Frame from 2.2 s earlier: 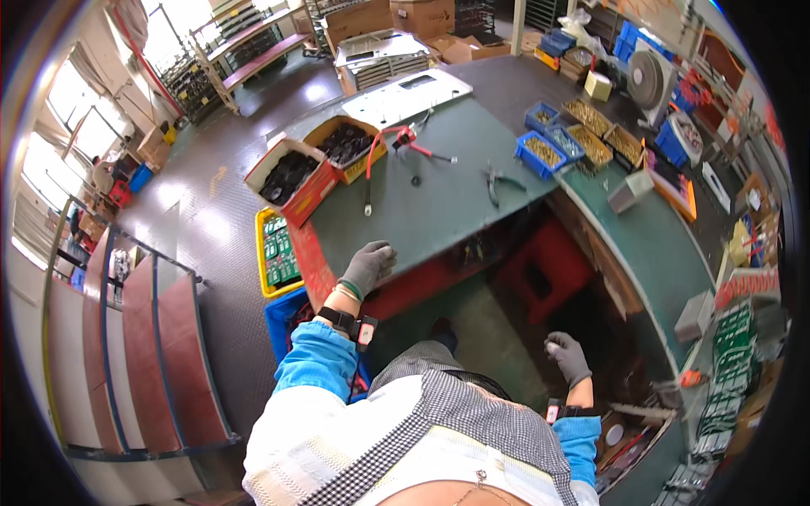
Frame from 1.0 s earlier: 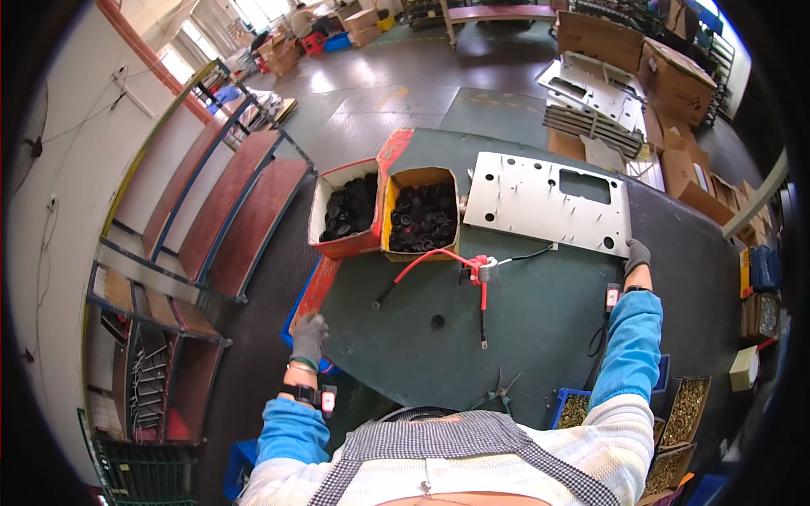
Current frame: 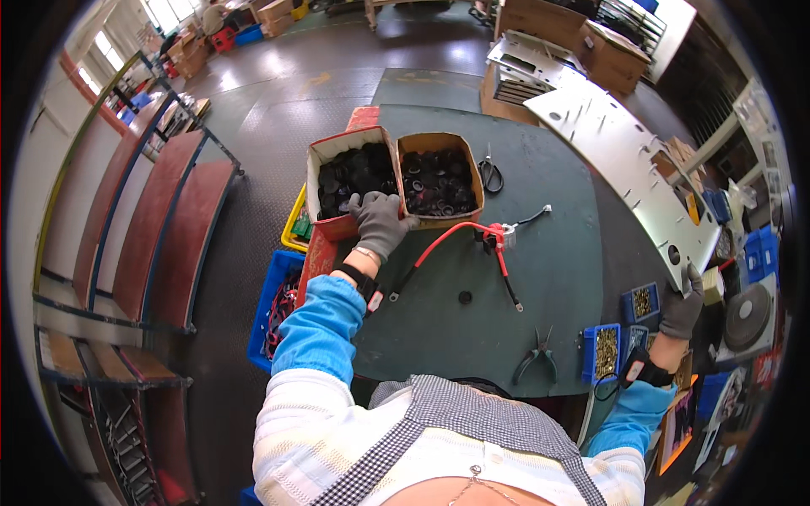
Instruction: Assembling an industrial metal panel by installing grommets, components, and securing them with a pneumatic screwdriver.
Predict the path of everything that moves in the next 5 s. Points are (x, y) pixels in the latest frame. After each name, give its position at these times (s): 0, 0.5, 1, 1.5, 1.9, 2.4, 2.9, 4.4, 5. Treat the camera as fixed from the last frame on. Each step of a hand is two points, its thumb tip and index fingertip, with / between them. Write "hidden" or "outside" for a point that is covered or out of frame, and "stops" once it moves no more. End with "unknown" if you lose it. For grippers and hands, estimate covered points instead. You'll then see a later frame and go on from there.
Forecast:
silver metal panel with holes: (626, 164) (654, 254) (478, 251) (295, 235) (255, 305) (304, 328) (381, 307) (406, 300) (407, 306)
red cable assembly with switch: (496, 235) (496, 235) (496, 235) (496, 235) (496, 235) (506, 227) (601, 236) stops
small black rubber grommet: (464, 297) (464, 297) (464, 297) (464, 297) (458, 292) hidden hidden (477, 258) (478, 258)
left hand: (414, 220)/(397, 209) (399, 163)/(381, 135) (289, 268)/(213, 197) (170, 323)/(160, 299) (132, 367)/(138, 364) (203, 380)/(210, 378) (280, 324)/(285, 324) (307, 296)/(311, 297) (309, 298)/(312, 299)
right hand: (686, 267)/(683, 257) (698, 378)/(701, 363) (623, 295)/(622, 250) (448, 188)/(437, 92) (461, 298)/(457, 286) (483, 242)/(481, 233) (574, 232)/(575, 226) (479, 259)/(482, 250) (483, 265)/(487, 254)

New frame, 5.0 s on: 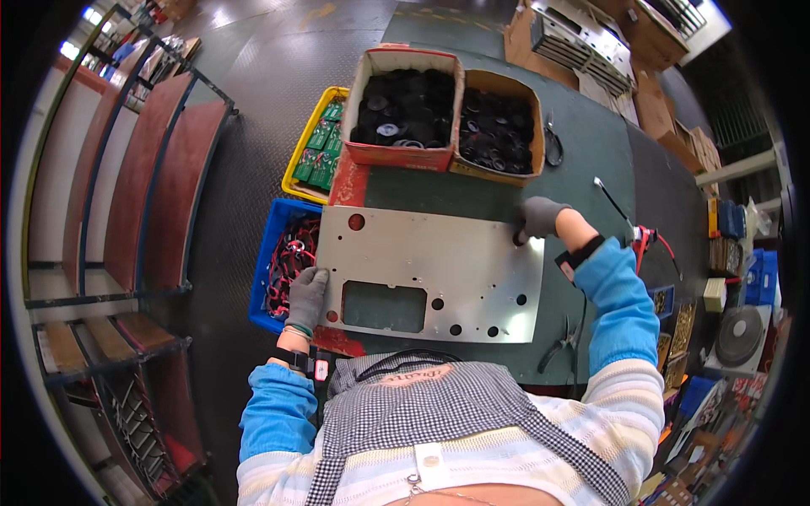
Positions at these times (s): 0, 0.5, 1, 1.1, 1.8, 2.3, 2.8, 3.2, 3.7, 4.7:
silver metal panel with holes: (430, 275) (420, 271) (413, 273) (414, 272) (412, 273) (412, 271) (407, 271) (405, 271) (408, 272) (426, 269)
large black rubber grommet: hidden (408, 131) (354, 220) stops
right hand: (524, 246)/(527, 232) (411, 133)/(426, 121) (368, 210)/(370, 202) (368, 213)/(371, 207) (369, 216)/(373, 210) (369, 214)/(370, 209) (371, 215)/(373, 208) (374, 225)/(371, 207) (366, 213)/(368, 206) (486, 151)/(489, 140)

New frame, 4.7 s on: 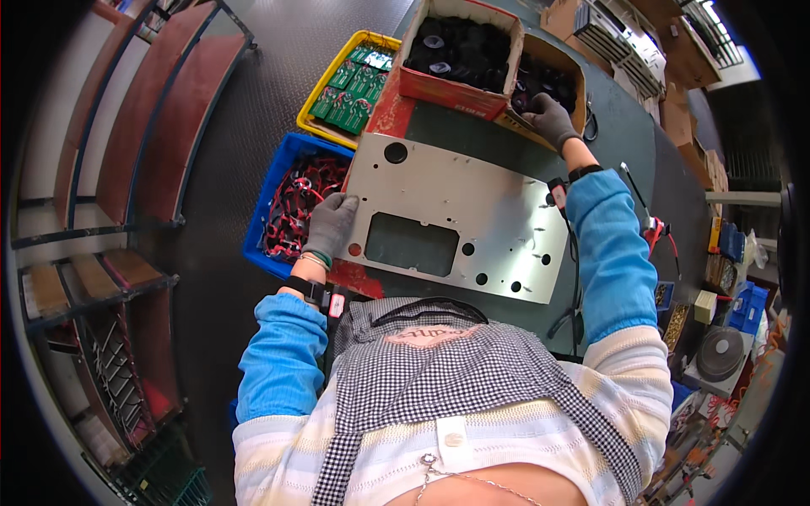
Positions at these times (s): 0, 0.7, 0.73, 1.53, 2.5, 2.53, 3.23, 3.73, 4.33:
small black rubber grommet: hidden hidden hidden (498, 212) (498, 212) (498, 212) (504, 207) (470, 248) (470, 244)
left hand: (354, 199)/(353, 201) (354, 192)/(354, 192) (355, 192)/(354, 191) (373, 188)/(376, 192) (367, 187)/(370, 188) stops
right hand: (526, 113)/(530, 103) (494, 204)/(491, 192) (491, 205)/(489, 195) (361, 244)/(371, 242) (362, 247)/(371, 229) (361, 247)/(369, 229) (503, 206)/(517, 202) (478, 241)/(487, 244) (469, 243)/(483, 243)

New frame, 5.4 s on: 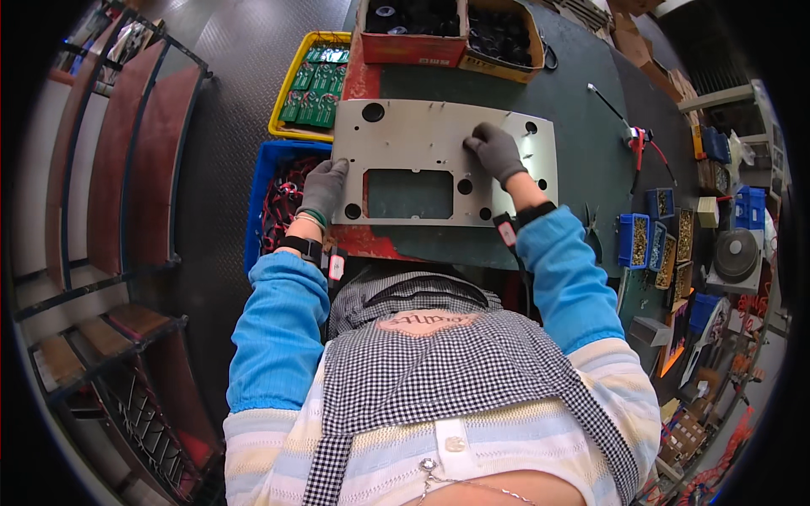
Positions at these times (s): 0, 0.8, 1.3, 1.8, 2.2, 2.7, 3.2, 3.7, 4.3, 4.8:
small black rubber grommet: (470, 142) (487, 216) stops
small black rubber grommet: hidden hidden hidden hidden hidden hidden hidden (515, 65) (496, 156) (489, 139)
right hand: (469, 138)/(475, 136) (483, 212)/(488, 209) (481, 210)/(488, 210) (485, 219)/(491, 204) (486, 213)/(486, 201) (500, 64)/(508, 63) (512, 64)/(517, 63) (509, 64)/(512, 57) (504, 169)/(496, 158) (544, 175)/(546, 175)

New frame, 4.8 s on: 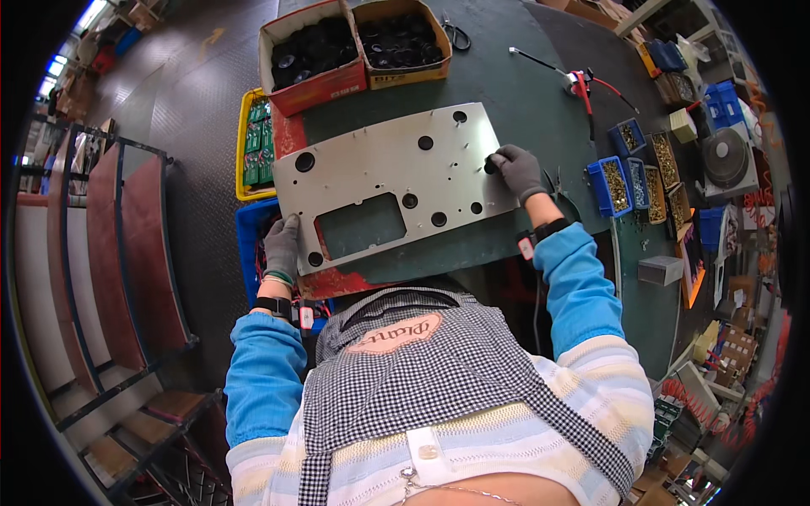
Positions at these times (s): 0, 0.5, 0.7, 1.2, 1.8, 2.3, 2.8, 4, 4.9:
silver metal panel with holes: (390, 183) (389, 183) (389, 184) (390, 186) (390, 186) (391, 186) (392, 186) (390, 183) (470, 181)
small black rubber grommet: (491, 166) (489, 171) (487, 170) (486, 172) (606, 321) (650, 406) stops
small black rubber grommet: (425, 143) (425, 143) (425, 143) (425, 143) (422, 143) (479, 208) (477, 209) (471, 208) (643, 401)
right hand: (493, 157)/(496, 155) (490, 168)/(497, 169) (486, 170)/(492, 169) (493, 171)/(495, 157) (415, 149)/(423, 137) (481, 201)/(487, 198) (473, 213)/(479, 208) (474, 205)/(475, 193) (548, 252)/(539, 230)

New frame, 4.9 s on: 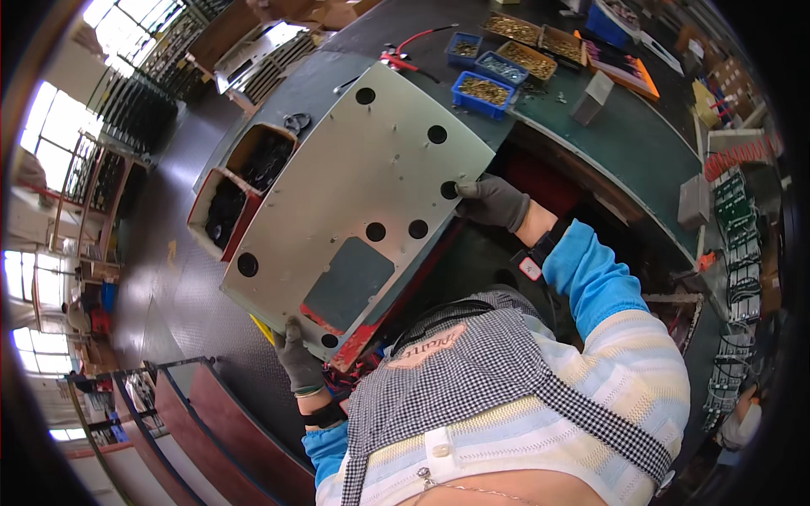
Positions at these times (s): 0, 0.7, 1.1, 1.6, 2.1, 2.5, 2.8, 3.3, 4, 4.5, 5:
silver metal panel with holes: (361, 202) (633, 146) (655, 160) (657, 141) (650, 145) stops
copper toroidal coil with white leads: hidden hidden hidden hidden hidden (643, 463) (643, 463) (679, 457) (713, 324) (626, 307) (581, 238)
left hand: (294, 323)/(287, 309) (576, 101)/(572, 97) (543, 163)/(538, 161) (488, 204)/(487, 203) (467, 226)/(470, 226) (488, 228)/(488, 232) (482, 259)/(479, 265) (580, 268)/(583, 268) (690, 343)/(699, 321) (603, 324)/(615, 297) (570, 250)/(573, 243)
right hand: (459, 189)/(441, 182) (671, 213)/(669, 201) (679, 213)/(676, 206) (682, 196)/(679, 189) (665, 209)/(657, 201) (670, 358)/(675, 363) (626, 445)/(625, 460) (661, 436)/(665, 443) (689, 353)/(687, 319) (684, 282)/(674, 268) (635, 220)/(619, 216)

